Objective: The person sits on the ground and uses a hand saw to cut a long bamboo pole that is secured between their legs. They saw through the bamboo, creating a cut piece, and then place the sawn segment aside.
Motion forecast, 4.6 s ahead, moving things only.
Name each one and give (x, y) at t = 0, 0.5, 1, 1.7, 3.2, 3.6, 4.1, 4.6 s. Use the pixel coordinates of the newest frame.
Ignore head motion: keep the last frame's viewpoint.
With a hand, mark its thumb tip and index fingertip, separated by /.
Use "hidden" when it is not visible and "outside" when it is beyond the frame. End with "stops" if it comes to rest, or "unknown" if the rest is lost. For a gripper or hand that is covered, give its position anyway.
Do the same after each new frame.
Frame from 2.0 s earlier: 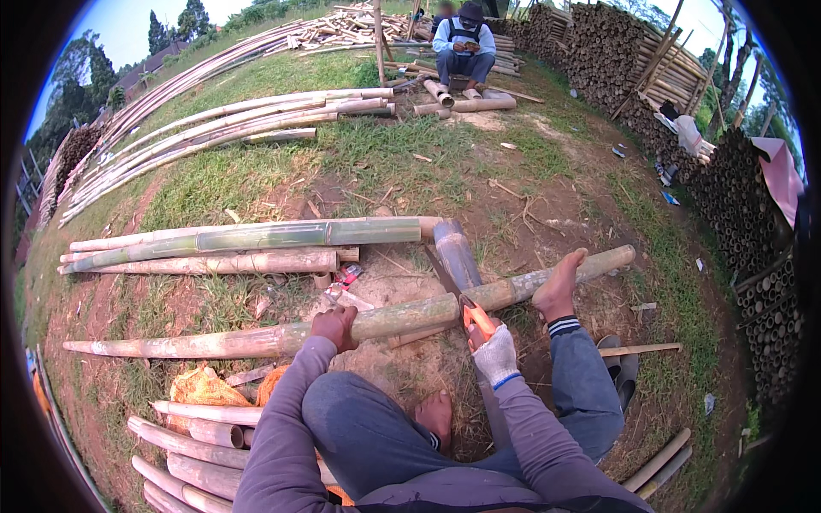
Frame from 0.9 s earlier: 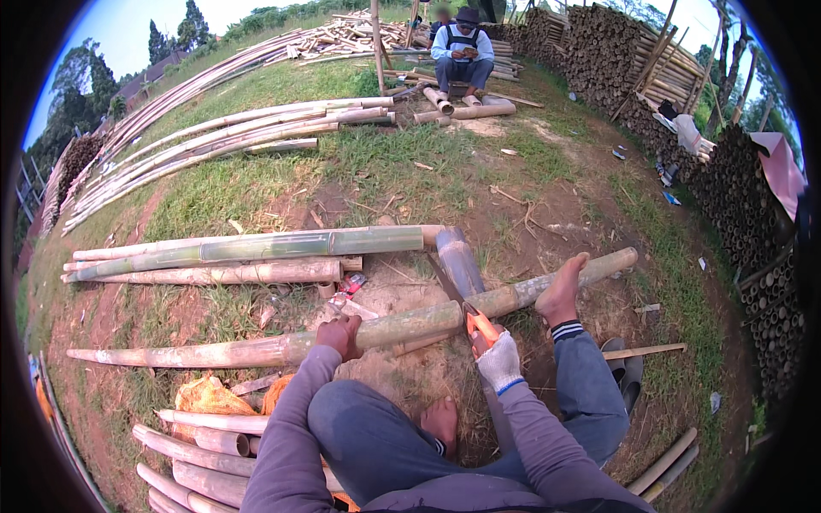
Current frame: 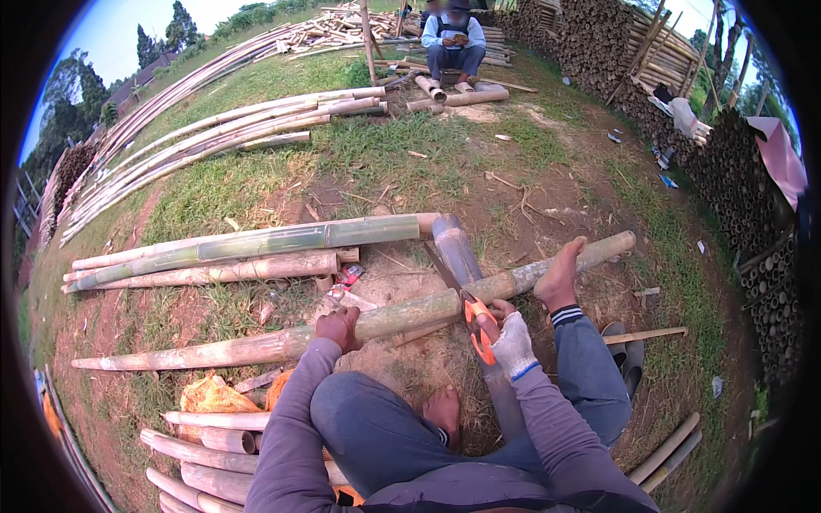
right hand: (480, 317)/(493, 303) (509, 76)/(489, 66) (492, 248)/(493, 193) (475, 328)/(482, 321) stops

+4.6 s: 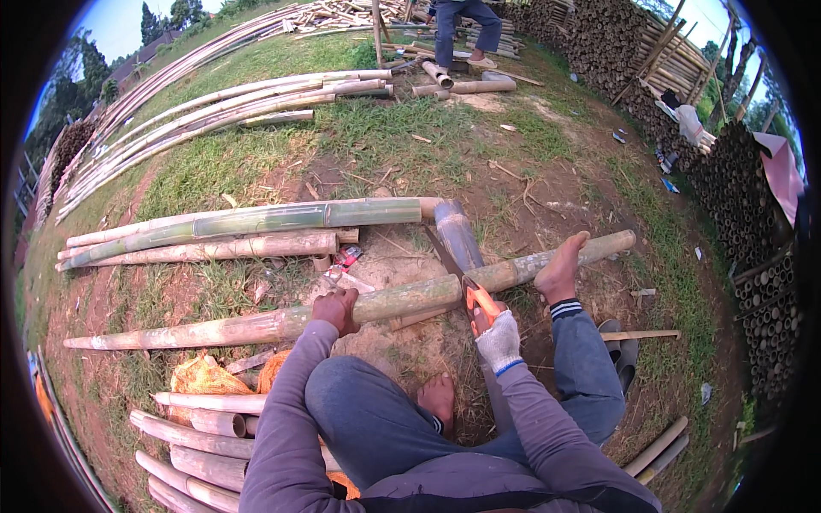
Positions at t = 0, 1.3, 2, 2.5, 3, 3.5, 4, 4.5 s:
left hand: (356, 325)/(351, 299) (357, 326)/(351, 298) (331, 30)/outside unknown
right hand: (476, 311)/(482, 306) (474, 313)/(481, 309) (562, 344)/(581, 331) (563, 343)/(579, 334) (561, 344)/(577, 330) (563, 344)/(581, 329) stops

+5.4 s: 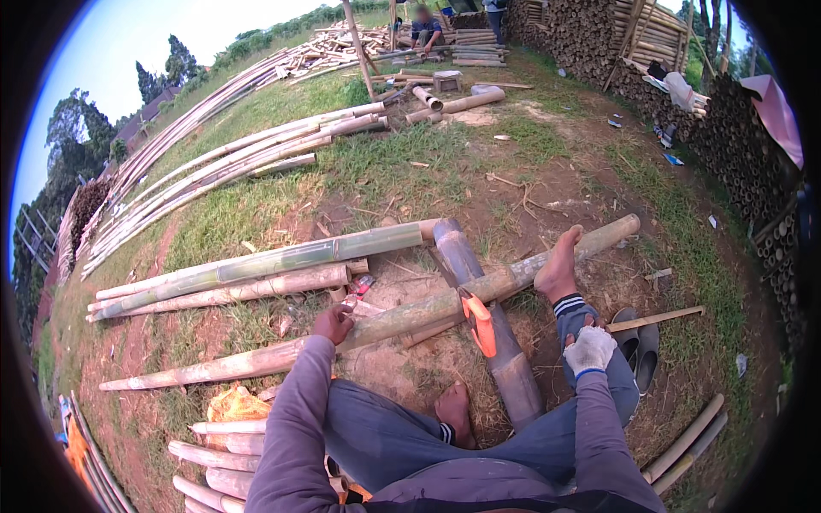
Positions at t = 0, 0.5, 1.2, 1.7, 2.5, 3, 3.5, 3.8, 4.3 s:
left hand: (353, 321)/(350, 311) (352, 317)/(348, 307) (366, 350)/(360, 303) stops
right hand: (572, 339)/(587, 332) (573, 336)/(591, 316) (573, 334)/(590, 322) (572, 338)/(592, 321) (571, 329)/(588, 328) (562, 325)/(582, 314) (472, 316)/(480, 312) stops

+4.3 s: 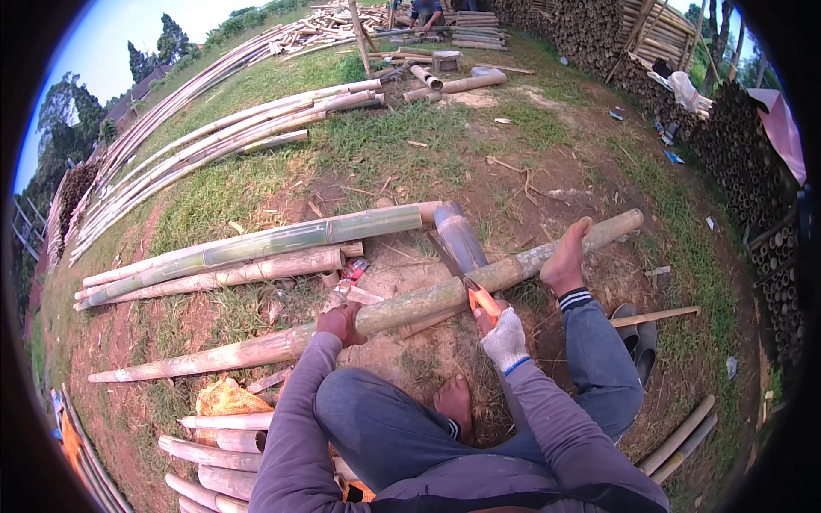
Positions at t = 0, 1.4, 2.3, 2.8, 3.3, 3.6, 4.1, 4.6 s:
right hand: (477, 312)/(484, 310) (478, 311)/(484, 309) (495, 313)/(505, 300) (585, 319)/(603, 324) (584, 318)/(603, 325) unknown

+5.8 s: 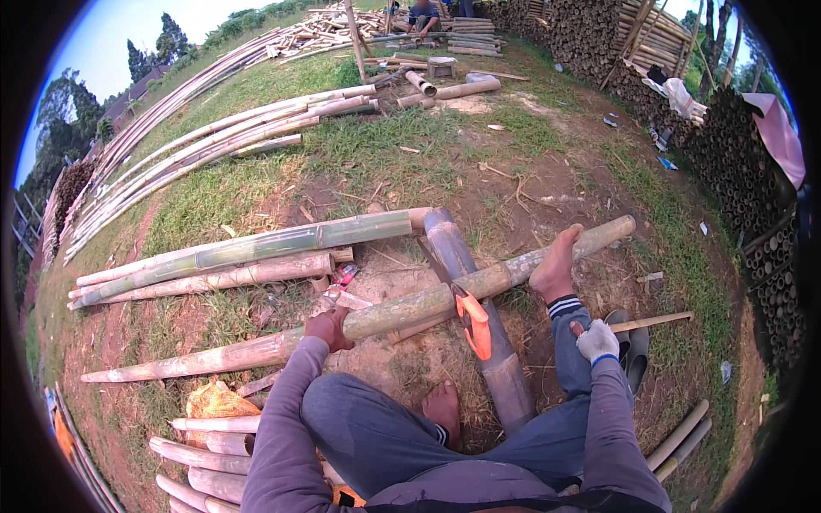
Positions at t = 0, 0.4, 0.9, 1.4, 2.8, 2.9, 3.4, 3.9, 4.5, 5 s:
right hand: (574, 324)/(594, 331) (574, 324)/(594, 330) (574, 326)/(594, 331) (676, 194)/(693, 173) (469, 344)/(485, 328) (469, 341)/(483, 329) (468, 323)/(474, 315) stops

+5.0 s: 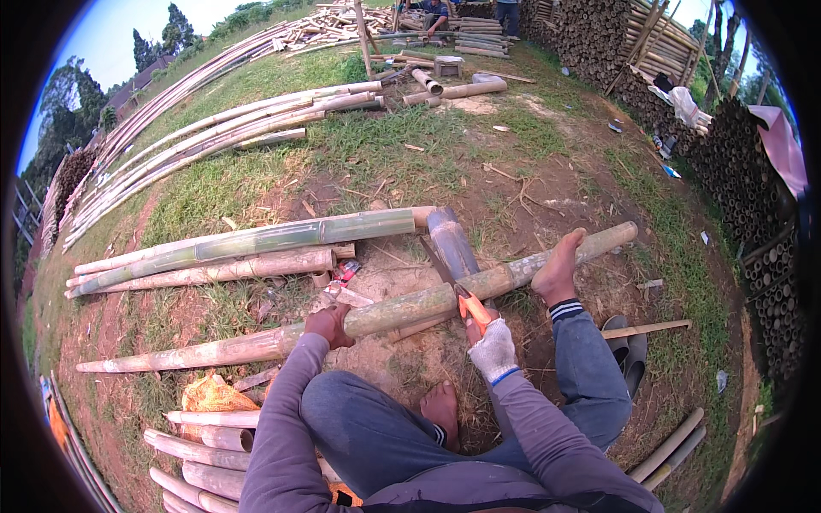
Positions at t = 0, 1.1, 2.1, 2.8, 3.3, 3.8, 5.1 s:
right hand: (468, 322)/(477, 316) (645, 510)/(729, 472) (567, 307)/(596, 271) (567, 338)/(585, 338) (567, 338)/(589, 334) (567, 338)/(588, 333) (563, 336)/(587, 325)

